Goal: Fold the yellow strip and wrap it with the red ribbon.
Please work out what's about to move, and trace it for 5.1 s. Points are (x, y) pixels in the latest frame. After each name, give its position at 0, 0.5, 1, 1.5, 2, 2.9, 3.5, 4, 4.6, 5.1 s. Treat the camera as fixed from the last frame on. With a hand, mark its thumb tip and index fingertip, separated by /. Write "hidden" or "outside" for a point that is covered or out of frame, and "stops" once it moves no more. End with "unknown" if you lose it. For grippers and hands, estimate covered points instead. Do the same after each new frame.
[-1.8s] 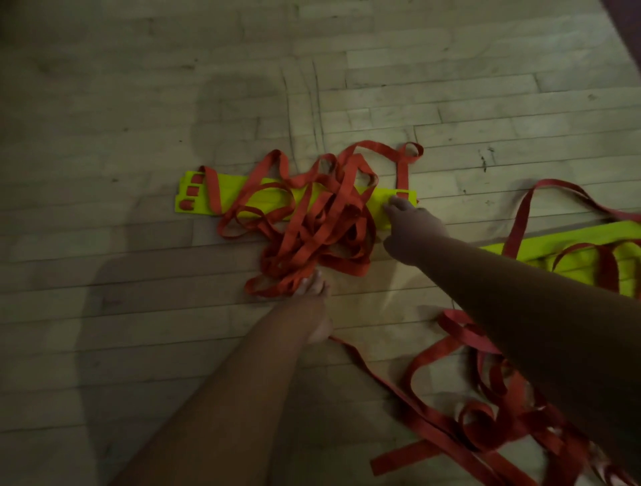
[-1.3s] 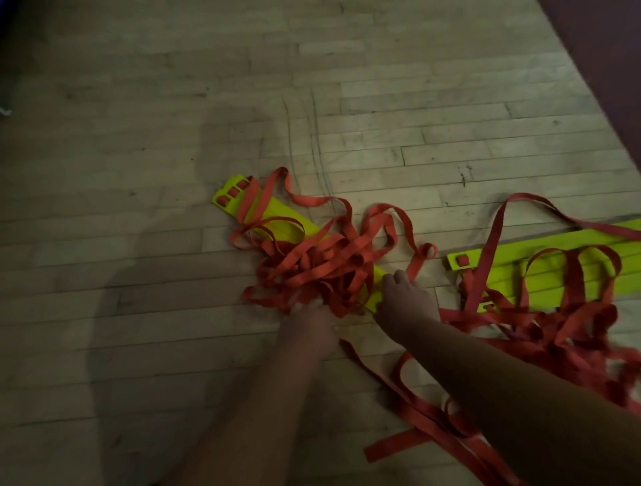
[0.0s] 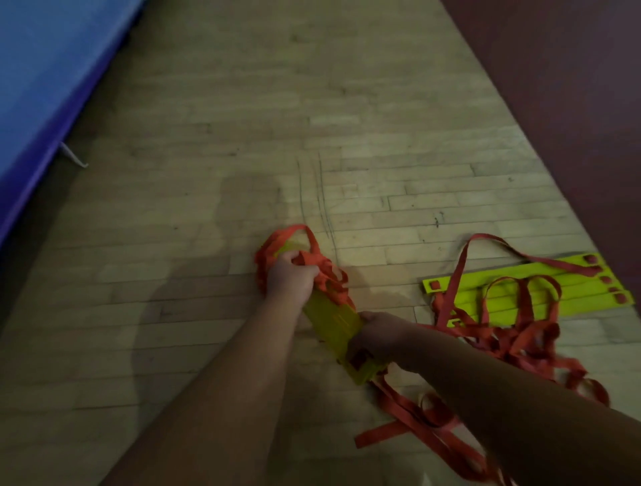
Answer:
yellow plastic slat bundle: (325, 309) (308, 343) (211, 396) (283, 447) (318, 363) (362, 379) (363, 416) (367, 408) (373, 415) (376, 379)
red ribbon: (311, 266) (239, 323) (202, 377) (248, 406) (246, 406) (247, 399) (256, 413) (263, 416) (269, 410) (272, 403)
left hand: (320, 271)/(302, 256) (238, 268)/(234, 266) (142, 233)/(203, 267) (243, 289)/(228, 276) (253, 164)/(281, 239) (323, 284)/(315, 248) (414, 290)/(345, 235) (399, 279)/(376, 262) (403, 265)/(366, 249) (371, 276)/(365, 245)
right hand: (348, 360)/(347, 338) (380, 452)/(368, 432) unknown

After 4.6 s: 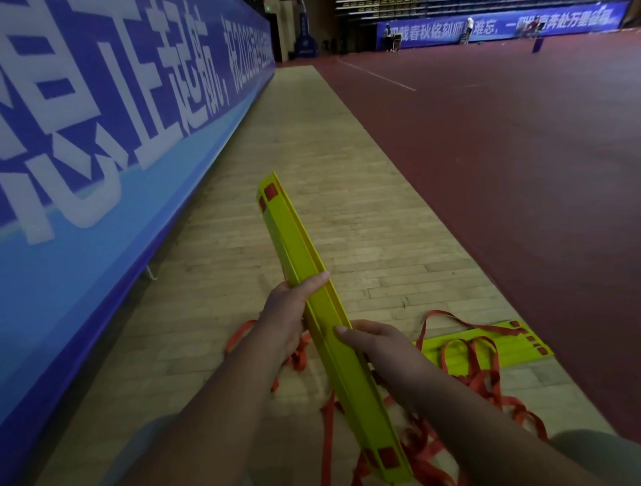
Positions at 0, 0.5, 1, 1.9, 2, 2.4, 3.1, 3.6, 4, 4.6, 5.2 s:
yellow plastic slat bundle: (327, 321) (329, 318) (331, 327) (339, 332) (342, 332) (344, 329) (350, 342) (370, 343) (385, 355) (384, 364) (381, 368)
left hand: (326, 275)/(323, 279) (324, 284)/(324, 279) (315, 283)/(321, 284) (319, 278)/(332, 287) (323, 278)/(333, 283) (334, 281)/(326, 283) (339, 294)/(336, 294) (348, 288)/(343, 299) (309, 257)/(302, 247) (320, 259)/(316, 259) (319, 260)/(312, 250)
right hand: (337, 326)/(330, 332) (331, 345)/(345, 334) (339, 326)/(342, 345) (337, 332)/(331, 327) (338, 330)/(334, 326) (350, 331)/(343, 318) (338, 345)/(334, 330) (356, 362)/(362, 359) (381, 376)/(381, 377) (367, 363)/(373, 381) (364, 364)/(377, 387)

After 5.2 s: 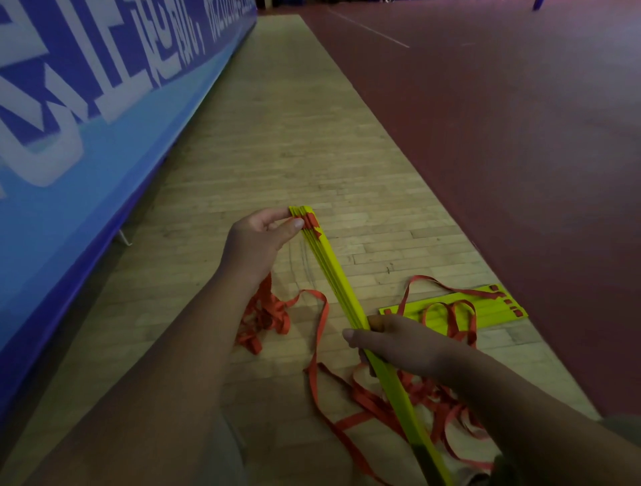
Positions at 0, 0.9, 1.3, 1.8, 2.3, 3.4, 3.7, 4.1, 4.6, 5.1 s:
yellow plastic slat bundle: (364, 331) (342, 286) (377, 286) (408, 285) (405, 293) (365, 316) (372, 315) (382, 308) (392, 313) (394, 334)
red ribbon: (266, 311) (274, 318) (278, 333) (298, 308) (283, 310) (266, 324) (263, 320) (262, 323) (268, 325) (264, 328)
left hand: (300, 219)/(292, 208) (322, 220)/(324, 220) (344, 293)/(346, 295) (359, 357)/(359, 368) (359, 380)/(376, 382) (280, 249)/(284, 253) (285, 245)/(278, 243) (290, 253)/(292, 256) (301, 280)/(307, 266) (292, 268)/(301, 265)
right hand: (346, 327)/(358, 349) (338, 321)/(346, 316) (366, 276)/(364, 284) (401, 270)/(398, 281) (397, 277)/(395, 286) (382, 344)/(378, 342) (381, 340)/(373, 335) (385, 331)/(384, 327) (386, 341)/(390, 320) (373, 333)/(382, 326)

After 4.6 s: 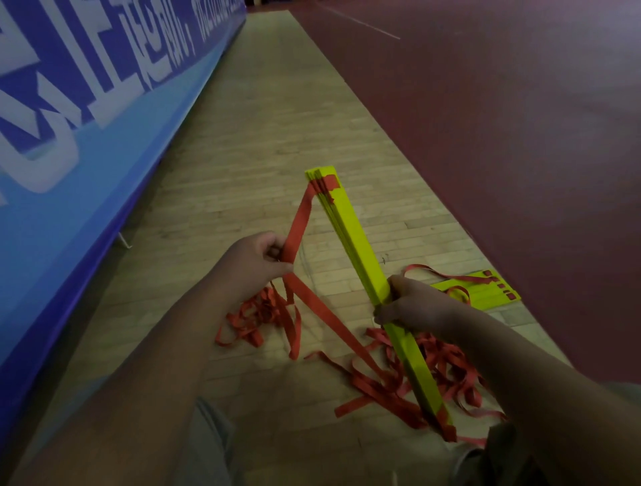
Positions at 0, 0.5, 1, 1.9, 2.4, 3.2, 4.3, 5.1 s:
yellow plastic slat bundle: (381, 296) (383, 315) (387, 305) (406, 298) (409, 299) (410, 310) (388, 298) (389, 314)
red ribbon: (262, 311) (259, 313) (262, 316) (263, 324) (264, 326) (275, 325) (261, 315) (257, 316)
left hand: (293, 268)/(298, 254) (284, 257)/(291, 254) (276, 289)/(282, 270) (278, 268)/(275, 230) (266, 268)/(273, 237) (384, 421)/(387, 415) (287, 237)/(290, 221) (287, 248)/(289, 255)
right hand: (376, 322)/(379, 303) (363, 316)/(372, 308) (370, 306)/(378, 300) (389, 291)/(393, 286) (388, 277)/(387, 281) (391, 268)/(394, 273) (377, 316)/(377, 297) (375, 321)/(378, 310)

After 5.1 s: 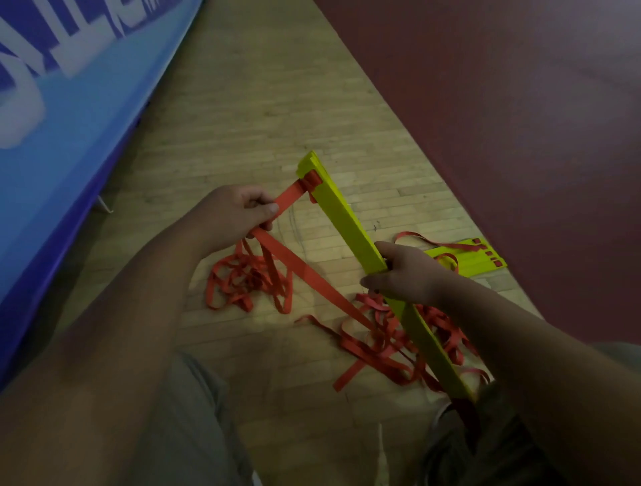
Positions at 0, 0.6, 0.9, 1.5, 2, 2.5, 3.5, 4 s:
yellow plastic slat bundle: (381, 276) (363, 285) (354, 290) (362, 286) (362, 286) (358, 297) (375, 281) (386, 280)
red ribbon: (245, 276) (244, 274) (244, 275) (244, 276) (245, 276) (252, 276) (285, 301) (302, 289)
left hand: (276, 206)/(279, 214) (274, 189)/(281, 192) (275, 192)/(279, 190) (272, 207)/(282, 185) (282, 211)/(288, 192) (304, 203)/(298, 195) (314, 289)/(317, 292) (352, 275)/(340, 271)
right hand: (367, 282)/(370, 271) (351, 293)/(358, 289) (337, 296)/(346, 289) (346, 277)/(349, 283) (338, 293)/(355, 286) (330, 293)/(345, 297) (346, 271)/(366, 275) (353, 265)/(369, 273)

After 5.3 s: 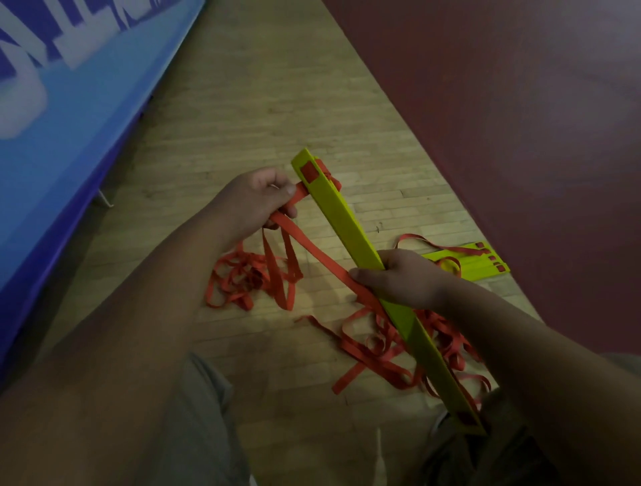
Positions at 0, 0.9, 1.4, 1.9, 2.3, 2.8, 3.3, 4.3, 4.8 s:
yellow plastic slat bundle: (379, 281) (347, 291) (365, 290) (358, 302) (352, 296) (354, 283) (358, 291) (356, 285) (354, 289)
left hand: (289, 186)/(294, 197) (280, 174)/(282, 195) (284, 204)/(279, 213) (303, 187)/(289, 212) (297, 186)/(268, 210) (282, 183)/(267, 204) (291, 191)/(286, 215) (284, 174)/(275, 207) (306, 180)/(295, 214)
right hand: (350, 268)/(366, 285) (333, 292)/(342, 286) (344, 292)/(357, 278) (338, 295)/(355, 292) (331, 290)/(345, 283) (335, 289)/(348, 286) (340, 290)/(348, 282) (334, 288)/(349, 278) (338, 289)/(344, 276)

